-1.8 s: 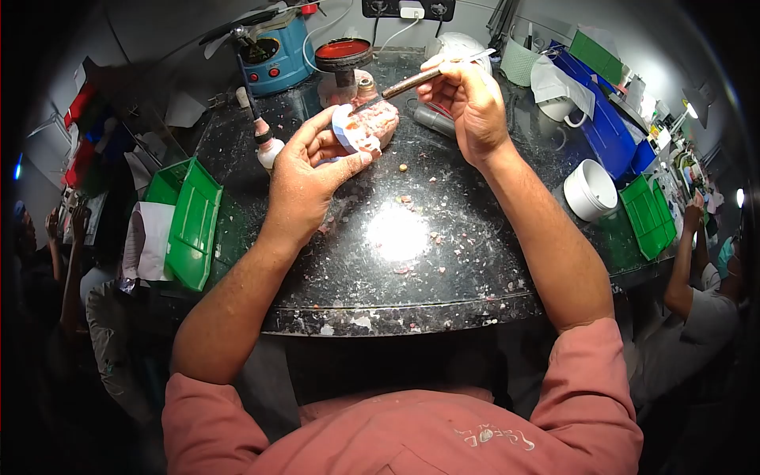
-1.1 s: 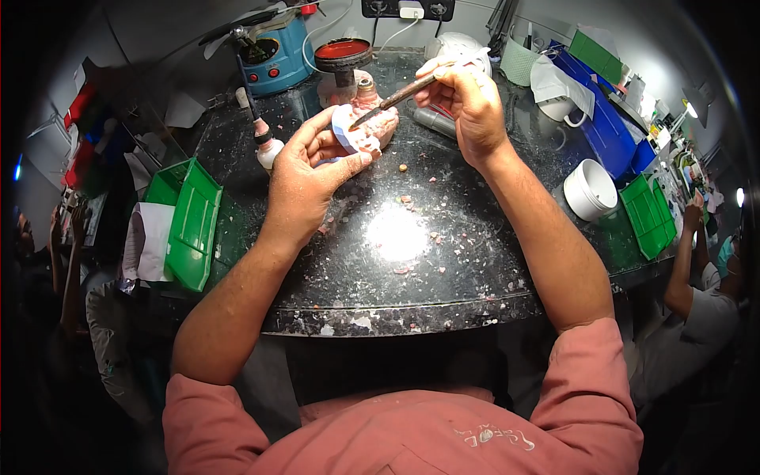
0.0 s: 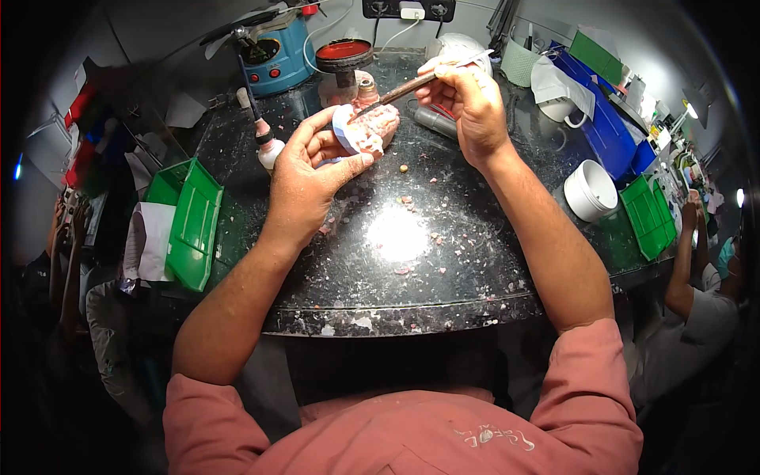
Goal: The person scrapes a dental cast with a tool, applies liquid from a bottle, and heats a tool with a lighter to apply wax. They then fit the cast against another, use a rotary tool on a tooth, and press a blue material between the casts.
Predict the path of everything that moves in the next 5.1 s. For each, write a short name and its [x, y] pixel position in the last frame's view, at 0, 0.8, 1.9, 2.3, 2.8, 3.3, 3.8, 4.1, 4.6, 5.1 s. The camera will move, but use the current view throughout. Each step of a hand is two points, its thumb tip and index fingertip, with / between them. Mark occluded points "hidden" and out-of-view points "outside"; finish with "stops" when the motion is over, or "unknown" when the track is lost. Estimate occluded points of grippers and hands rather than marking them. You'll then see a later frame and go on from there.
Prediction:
horseshoe dental cast with pink wax and blue base: [355, 132] [362, 132] [390, 158] [392, 161] [408, 181] stops
wax knife with wooden handle: [420, 82] [453, 72] [454, 77] [473, 44] [491, 121] [487, 124] [489, 124] [492, 123] [485, 125] [490, 118]
left hand: [370, 161]/[347, 113] [374, 162]/[349, 109] [401, 195]/[369, 123] [404, 203]/[371, 125] [411, 212]/[391, 143] [410, 213]/[391, 144] [411, 220]/[388, 143] [410, 214]/[389, 141] stops
right hand: [444, 68]/[425, 70] [486, 68]/[467, 68] [480, 73]/[468, 73] [513, 43]/[498, 36] [525, 88]/[506, 103] [511, 98]/[496, 108] [511, 97]/[498, 105] [515, 95]/[500, 102] [510, 94]/[493, 109] [518, 93]/[502, 108]

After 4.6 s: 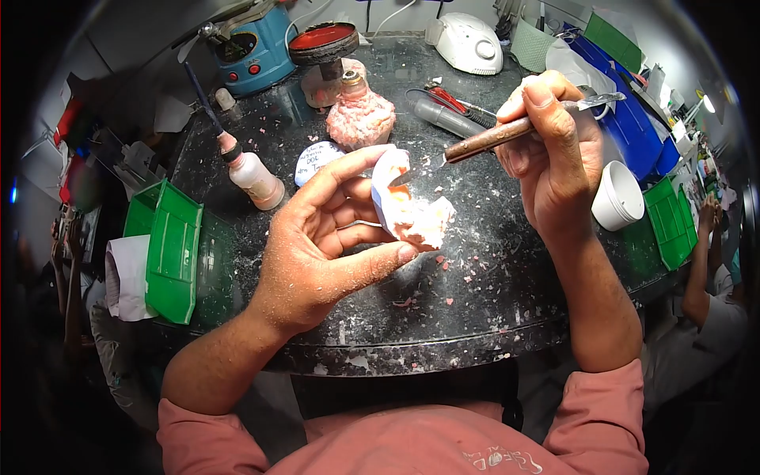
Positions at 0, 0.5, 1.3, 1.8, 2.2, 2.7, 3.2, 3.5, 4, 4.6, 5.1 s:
horseshoe dental cast with pink wax and blue base: [407, 207] [407, 207] [411, 212] [399, 193] [381, 175] [388, 212] [383, 215] [387, 215] [378, 223] stops
wax knife with wooden handle: [508, 132] [514, 121] [518, 114] [508, 113] [516, 57] [445, 147] [440, 157] [444, 156] [443, 169] [431, 162] [424, 165]
left hand: [407, 252]/[378, 153] [407, 251]/[382, 155] [410, 269]/[383, 152] [376, 236]/[364, 146] [359, 203]/[361, 146] [382, 249]/[372, 158] [356, 235]/[371, 162] [358, 227]/[374, 163] [365, 261]/[352, 131] [320, 216]/[353, 135] [334, 214]/[352, 139]
right hand: [544, 89]/[518, 109] [553, 89]/[530, 107] [562, 81]/[536, 101] [561, 73]/[533, 94] [560, 86]/[517, 63] [388, 258]/[437, 219] [400, 257]/[437, 221] [400, 258]/[426, 223] [405, 257]/[442, 264] [396, 262]/[440, 254] [395, 255]/[431, 253]

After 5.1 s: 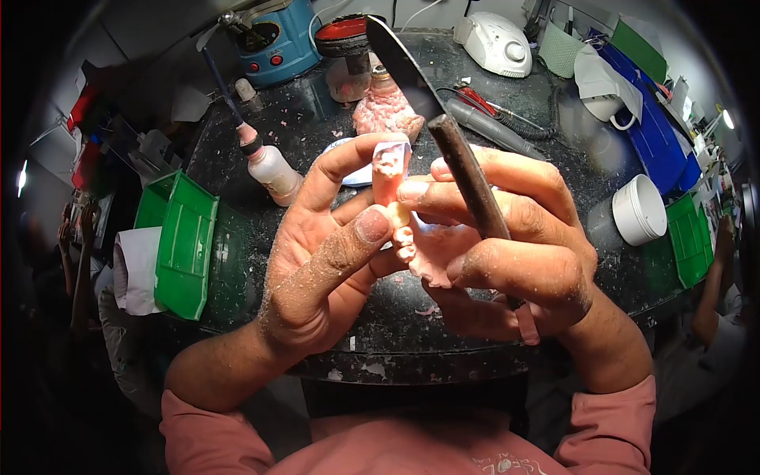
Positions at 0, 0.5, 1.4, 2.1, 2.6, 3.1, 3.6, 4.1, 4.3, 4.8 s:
horseshoe dental cast with pink wax and blue base: [416, 235] [417, 234] [422, 230] [421, 228] [429, 218] [425, 211] [420, 210] [406, 174] [409, 175] [397, 184]
wax knife with wooden handle: [465, 172] [459, 176] [485, 170] [473, 167] [494, 160] [493, 151] [486, 152] [495, 134] [492, 137] [460, 140]
left hand: [369, 222]/[386, 138] [379, 224]/[383, 141] [376, 205]/[392, 152] [386, 211]/[392, 157] [406, 225]/[404, 157] [404, 208]/[414, 166] [348, 178]/[406, 165] [361, 185]/[383, 146] [362, 190]/[385, 148] [410, 263]/[344, 140]
right hand: [428, 266]/[470, 269] [431, 259]/[481, 265] [435, 285]/[493, 272] [444, 269]/[482, 266] [441, 255]/[482, 239] [433, 256]/[489, 182] [430, 256]/[480, 228] [465, 195]/[480, 141] [462, 198]/[471, 137] [431, 220]/[429, 176]

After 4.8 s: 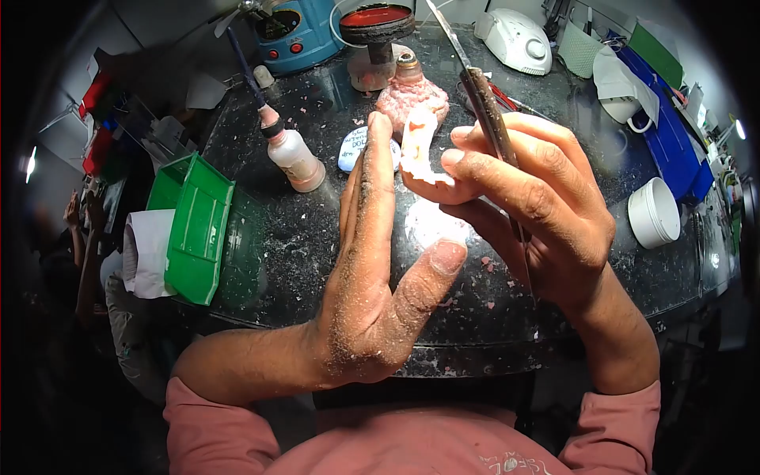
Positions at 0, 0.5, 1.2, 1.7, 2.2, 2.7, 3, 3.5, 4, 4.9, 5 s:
horseshoe dental cast with pink wax and blue base: [427, 169] [429, 178] [436, 194] [435, 192] [437, 179] [413, 154] [375, 163] [373, 173] [348, 141] [373, 133] [373, 134]
wax knife with wooden handle: [493, 128] [507, 129] [524, 161] [520, 156] [523, 137] [570, 76] outside [475, 6] [504, 43] stops
left hand: [441, 248]/[374, 123] [462, 287]/[381, 136] [474, 308]/[368, 139] [475, 305]/[371, 143] [473, 299]/[364, 121] [369, 161]/[397, 115] [341, 143]/[404, 149] [332, 147]/[414, 161] [293, 116]/[376, 138] [316, 96]/[374, 117] [316, 96]/[373, 118]
right hand: [459, 208]/[463, 161] [469, 213]/[486, 182] [475, 228]/[488, 245] [473, 217]/[501, 239] [478, 212]/[499, 208] [593, 76]/[548, 42] outside outside/[489, 5] [524, 34]/[500, 42] [520, 32]/[493, 41] [520, 32]/[491, 40]

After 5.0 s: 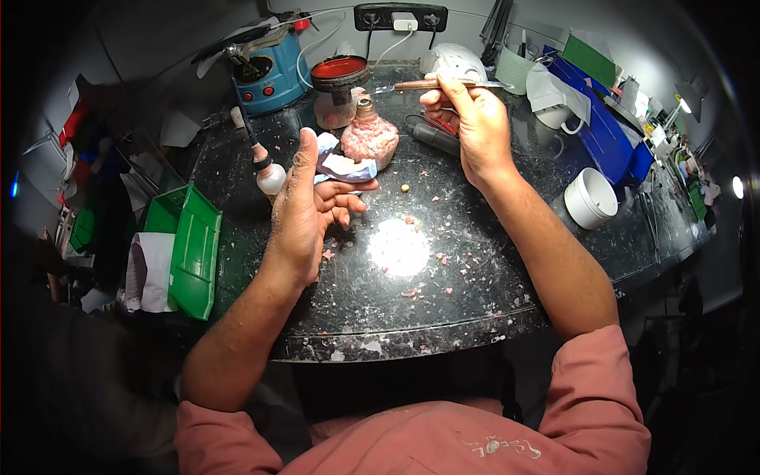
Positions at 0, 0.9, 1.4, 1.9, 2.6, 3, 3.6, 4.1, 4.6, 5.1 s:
horseshoe dental cast with pink wax and blue base: [342, 164] [346, 166] [345, 167] [345, 167] [340, 160] [323, 154] [319, 159] [335, 160] [334, 161] [326, 161]
wax knife with wooden handle: [437, 84] [415, 108] [416, 110] [419, 112] [424, 112] [435, 104] [454, 142] [462, 168] [410, 35] [428, 31]
left hand: [303, 137]/[340, 152] [309, 137]/[344, 164] [310, 137]/[341, 165] [311, 140]/[338, 165] [300, 138]/[340, 156] [269, 144]/[344, 151] [257, 175]/[321, 153] [297, 158]/[360, 151] [289, 150]/[356, 148] [284, 156]/[344, 156]
right hand: [449, 74]/[428, 82] [418, 93]/[406, 105] [417, 96]/[404, 108] [416, 99]/[403, 112] [424, 98]/[411, 108] [455, 80]/[439, 95] [426, 111]/[444, 137] [444, 150]/[463, 157] [413, 29]/[403, 29] [424, 22]/[414, 24]

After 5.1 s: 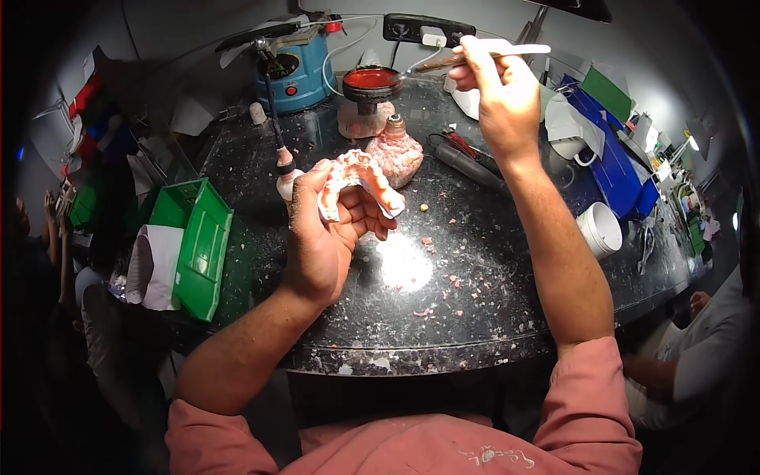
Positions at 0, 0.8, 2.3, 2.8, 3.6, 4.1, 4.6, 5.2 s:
horseshoe dental cast with pink wax and blue base: [359, 176] [343, 173] [341, 170] [343, 169] [344, 169] [344, 170] [345, 170] [350, 178]
wax knife with wooden handle: [471, 57] [474, 72] [471, 78] [468, 83] [471, 84] [449, 101] [449, 101] [452, 79]
left hand: [316, 166]/[376, 173] [292, 165]/[363, 166] [292, 163]/[362, 164] [296, 161]/[364, 165] [299, 159]/[363, 162] [299, 162]/[365, 165] [299, 162]/[363, 162] [310, 165]/[368, 160]
right hand: [470, 48]/[458, 48] [488, 51]/[468, 57] [496, 58]/[470, 67] [482, 69]/[466, 76] [493, 63]/[474, 73] [459, 75]/[445, 89] [465, 71]/[449, 88] [461, 75]/[443, 68]

